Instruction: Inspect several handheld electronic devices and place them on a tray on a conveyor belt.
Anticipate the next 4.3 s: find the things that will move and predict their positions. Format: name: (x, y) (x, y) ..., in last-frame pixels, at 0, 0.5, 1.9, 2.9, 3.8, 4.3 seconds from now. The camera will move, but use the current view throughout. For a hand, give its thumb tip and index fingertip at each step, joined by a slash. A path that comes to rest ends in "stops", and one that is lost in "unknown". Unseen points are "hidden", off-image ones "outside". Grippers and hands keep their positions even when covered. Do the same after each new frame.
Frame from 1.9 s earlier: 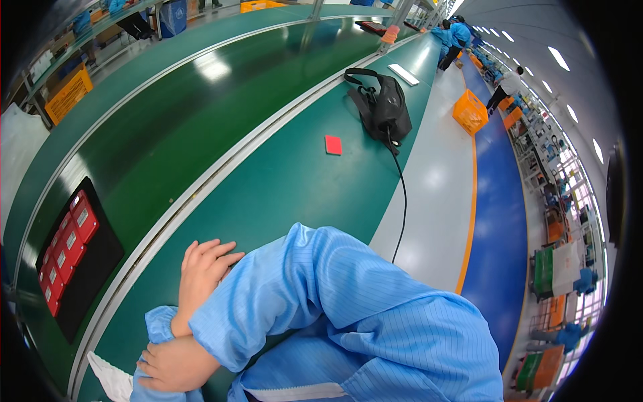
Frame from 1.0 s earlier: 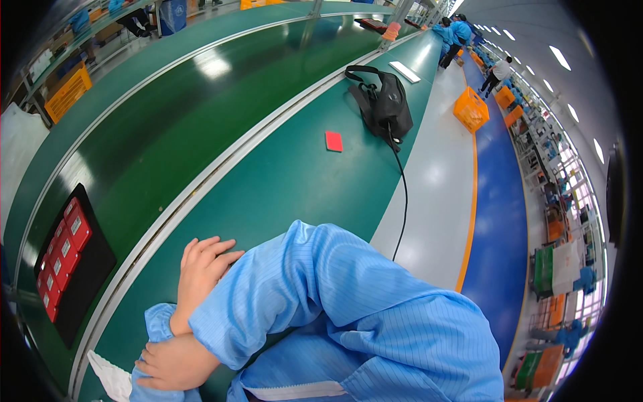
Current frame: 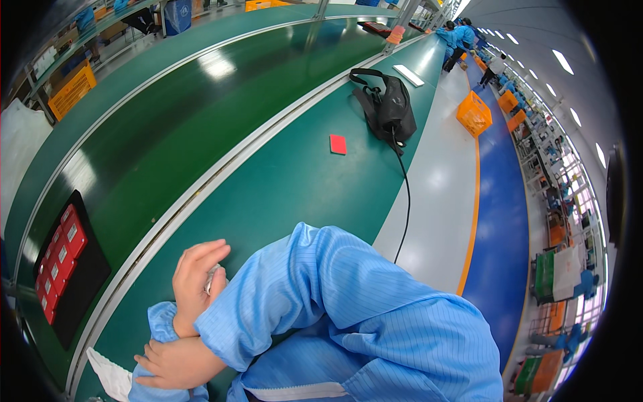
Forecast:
left hand: (216, 273)/(226, 253) (215, 253)/(224, 242) (217, 240)/(234, 230) (231, 227)/(240, 220) (233, 224)/(243, 216) (239, 217)/(245, 209)
right hand: (182, 386)/(139, 374) (170, 371)/(143, 365) (172, 359)/(151, 348) (175, 348)/(152, 338) unknown

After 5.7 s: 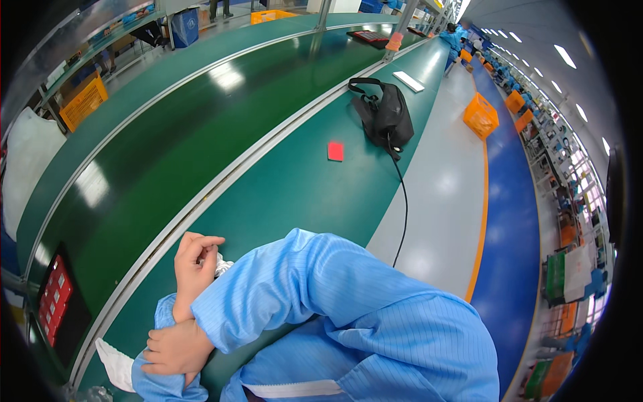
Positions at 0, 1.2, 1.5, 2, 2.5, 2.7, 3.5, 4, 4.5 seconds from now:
left hand: (210, 246)/(217, 241) (180, 215)/(187, 204) (187, 215)/(193, 205) (180, 211)/(180, 200) (175, 214)/(171, 198) (179, 208)/(178, 188) (178, 246)/(171, 233) (166, 215)/(163, 204) (176, 190)/(179, 180)
right hand: (194, 387)/(147, 365) (187, 306)/(171, 297) (189, 301)/(177, 281) (187, 308)/(172, 287) (176, 315)/(161, 292) (173, 311)/(158, 287) (151, 283)/(140, 265) unknown

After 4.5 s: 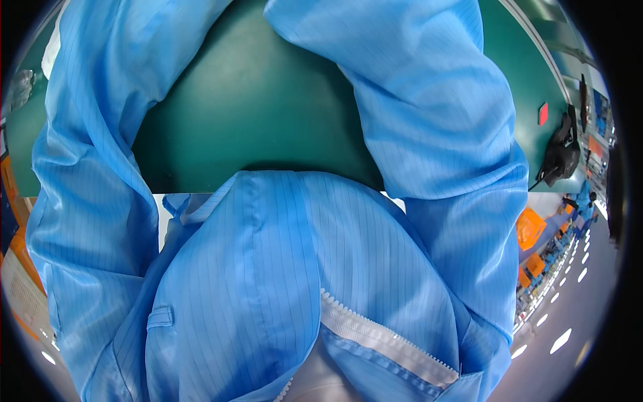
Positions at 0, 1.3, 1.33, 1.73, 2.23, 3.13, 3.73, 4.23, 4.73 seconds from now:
left hand: outside (426, 54)/(447, 57) (425, 53)/(446, 56) (424, 55)/(448, 59) (423, 53)/(444, 52) stops
right hand: outside (144, 100)/(106, 53) (137, 113)/(96, 74) (107, 93)/(81, 54) (96, 137)/(60, 112) (97, 120)/(68, 108) (97, 116)/(65, 108) (109, 145)/(70, 105) (97, 141)/(68, 98)

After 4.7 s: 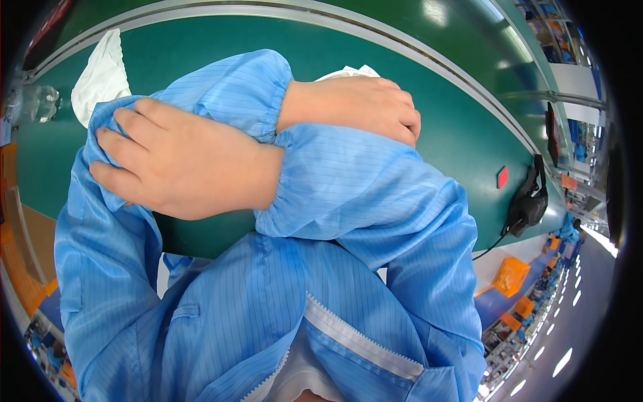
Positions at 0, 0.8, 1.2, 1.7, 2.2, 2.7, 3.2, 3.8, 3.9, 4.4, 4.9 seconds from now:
left hand: (388, 154)/(406, 151) (390, 153)/(407, 151) (384, 155)/(402, 155) (385, 151)/(403, 154) (370, 150)/(395, 148) (373, 150)/(399, 148) (384, 157)/(403, 157) stops
right hand: (126, 201)/(106, 156) (129, 191)/(116, 165) (130, 206)/(125, 173) (130, 204)/(100, 170) (121, 182)/(120, 164) (119, 196)/(121, 162) (135, 196)/(108, 168) outside/(146, 398) unknown

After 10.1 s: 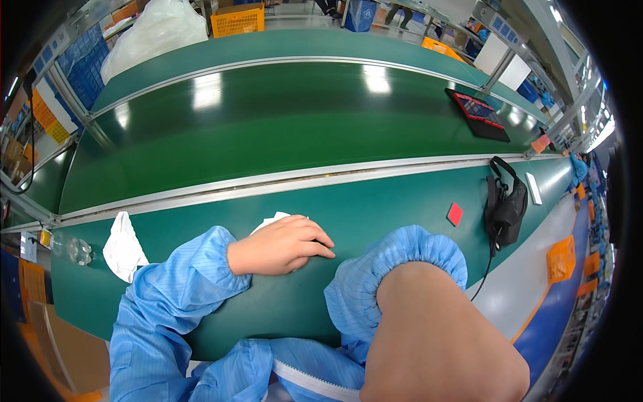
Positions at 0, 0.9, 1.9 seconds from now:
right hand: outside/(465, 380) outside/(467, 391) outside/(445, 388)

